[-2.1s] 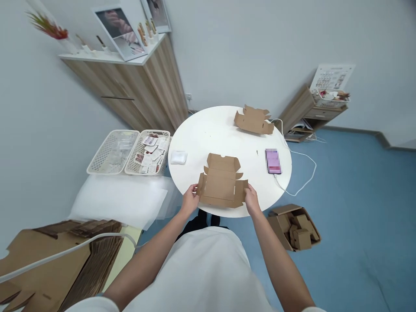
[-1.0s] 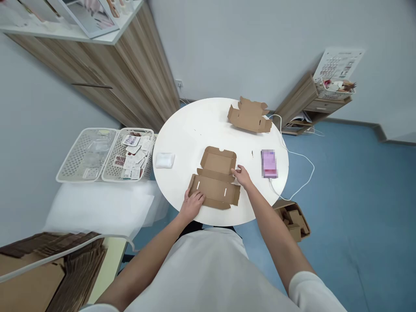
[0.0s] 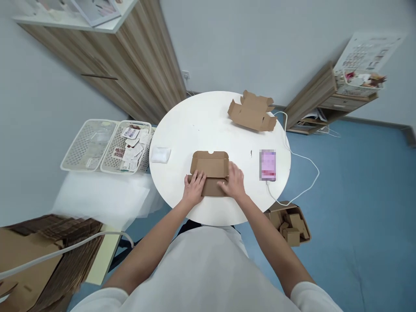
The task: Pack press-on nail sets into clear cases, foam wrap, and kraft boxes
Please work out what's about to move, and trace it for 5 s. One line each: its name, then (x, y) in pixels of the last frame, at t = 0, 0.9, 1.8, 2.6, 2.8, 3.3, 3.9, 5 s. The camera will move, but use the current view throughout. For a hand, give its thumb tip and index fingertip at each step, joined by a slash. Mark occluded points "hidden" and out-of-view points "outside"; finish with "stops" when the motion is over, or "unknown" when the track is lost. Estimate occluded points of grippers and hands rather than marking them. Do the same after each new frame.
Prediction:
kraft cardboard mailer box: (211, 174) (203, 181) (200, 184) (199, 184) (199, 184) (198, 184) (205, 182) (207, 182)
left hand: (202, 195)/(207, 176) (179, 197)/(176, 179) (176, 193)/(183, 183) (183, 192)/(182, 181) (183, 193)/(184, 189) (181, 195)/(183, 191) (193, 210)/(193, 179) (198, 205)/(196, 177)
right hand: (220, 184)/(227, 166) (212, 205)/(211, 182) (208, 208)/(208, 185) (209, 206)/(207, 185) (208, 207)/(206, 184) (204, 214)/(205, 184) (212, 211)/(212, 183) (223, 197)/(230, 184)

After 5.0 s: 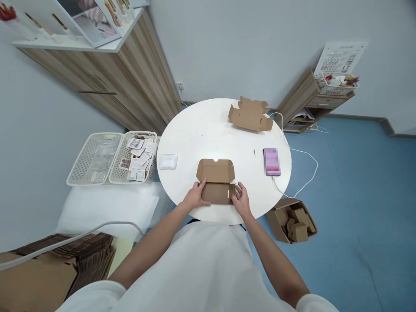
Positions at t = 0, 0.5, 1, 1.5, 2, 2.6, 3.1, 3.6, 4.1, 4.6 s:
kraft cardboard mailer box: (216, 182) (215, 182) (216, 186) (219, 186) (221, 185) (226, 179) (226, 165) stops
left hand: (210, 205)/(205, 179) (210, 207)/(205, 179) (211, 214)/(206, 183) (215, 211)/(208, 184) (213, 206)/(203, 188) (213, 194)/(209, 190) (214, 180)/(209, 177) (212, 182)/(207, 178) (189, 183)/(184, 180) (169, 167)/(159, 161)
right hand: (234, 195)/(238, 182) (228, 194)/(230, 190) (231, 200)/(232, 201) (232, 200)/(234, 201) (235, 203)/(240, 197) (244, 197)/(239, 195) (242, 181)/(239, 179) (242, 184)/(239, 180) (248, 185)/(252, 180) (182, 175)/(185, 168)

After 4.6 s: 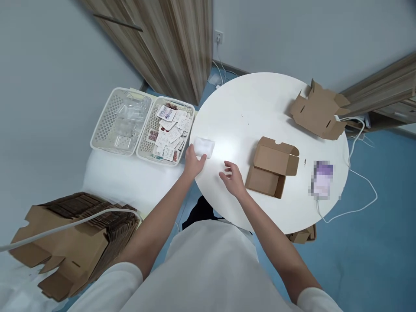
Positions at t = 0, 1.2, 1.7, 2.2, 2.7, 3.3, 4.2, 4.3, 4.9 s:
kraft cardboard mailer box: (272, 168) (272, 168) (272, 168) (272, 168) (272, 168) (273, 180) (267, 198) (266, 197) (262, 194)
white foam-wrapped case: (203, 147) (248, 178) (264, 180) (264, 181) (266, 187) (266, 187) hidden hidden hidden
left hand: (205, 155)/(193, 144) (241, 181)/(238, 172) (258, 189)/(258, 175) (258, 196)/(260, 180) (251, 158)/(247, 152) (256, 178)/(260, 166) (245, 204)/(257, 191) (244, 206)/(256, 190) (252, 194)/(247, 185)
right hand: (223, 173)/(225, 162) (256, 186)/(258, 177) (271, 188)/(270, 182) (267, 191)/(264, 184) (307, 171)/(294, 168) (298, 191)/(293, 175) (291, 214)/(286, 195) (290, 212)/(286, 195) (282, 201)/(279, 195)

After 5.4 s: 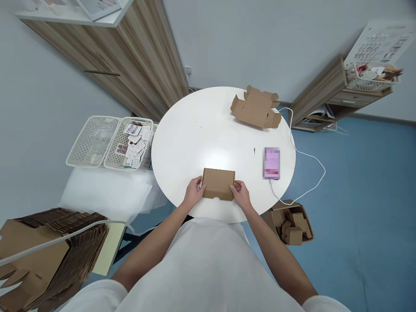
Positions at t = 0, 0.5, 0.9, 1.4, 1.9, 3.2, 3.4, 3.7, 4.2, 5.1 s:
kraft cardboard mailer box: (218, 184) (219, 181) (226, 172) (227, 168) (226, 168) (221, 182) (212, 194) (209, 199) stops
left hand: (204, 186)/(202, 177) (206, 190)/(203, 179) (213, 179)/(210, 168) (214, 168)/(213, 160) (212, 168)/(213, 161) (205, 189)/(206, 179) (199, 200)/(197, 191) (196, 202)/(195, 195) (194, 205)/(193, 195) (192, 202)/(190, 193)
right hand: (233, 187)/(235, 183) (232, 196)/(235, 184) (241, 180)/(244, 169) (245, 169)/(244, 162) (243, 171)/(241, 165) (235, 191)/(236, 183) (227, 204)/(229, 199) (221, 211)/(226, 205) (217, 211)/(222, 203) (218, 213)/(226, 204)

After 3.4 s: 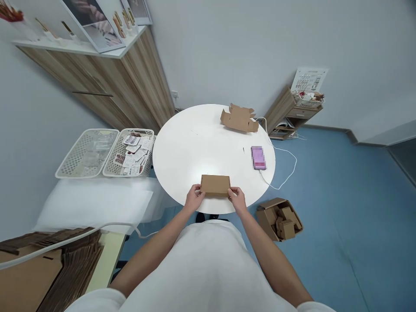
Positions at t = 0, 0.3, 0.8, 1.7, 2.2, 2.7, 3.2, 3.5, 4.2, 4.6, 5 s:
kraft cardboard mailer box: (215, 185) (212, 192) (211, 190) (210, 192) (210, 191) (213, 188) (243, 189) (283, 201) (336, 225) hidden hidden
left hand: (205, 192)/(202, 186) (201, 196)/(199, 192) (199, 200)/(196, 192) (197, 196)/(194, 191) (196, 197)/(197, 191) (199, 197)/(199, 185) (227, 194)/(227, 183) (268, 203)/(268, 191) (315, 226)/(316, 216) (293, 221)/(291, 214) (250, 205)/(248, 199)
right hand: (229, 191)/(230, 189) (225, 200)/(228, 196) (221, 201)/(224, 194) (223, 201)/(228, 194) (221, 197)/(224, 192) (225, 198)/(227, 190) (255, 202)/(256, 198) (296, 218)/(295, 217) (335, 250)/(339, 250) (310, 240)/(311, 238) (278, 217)/(278, 212)

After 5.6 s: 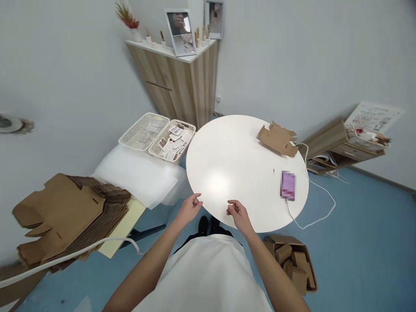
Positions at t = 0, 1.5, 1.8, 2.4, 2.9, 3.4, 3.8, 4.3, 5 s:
card of purple press-on nails: hidden hidden (176, 145) (175, 143) (171, 148) (188, 148) (220, 170) (251, 198) (242, 195)
left hand: (203, 202)/(203, 196) (171, 154)/(170, 147) (174, 150)/(176, 146) (172, 147)/(172, 144) (166, 146)/(165, 146) (182, 148)/(185, 147) (212, 171)/(213, 171) (241, 198)/(240, 191) (236, 204)/(241, 186)
right hand: (231, 206)/(228, 203) (176, 152)/(176, 147) (178, 149)/(179, 146) (177, 146)/(177, 144) (175, 150)/(175, 149) (193, 149)/(194, 148) (227, 173)/(228, 167) (257, 204)/(260, 193) (251, 199)/(251, 193)

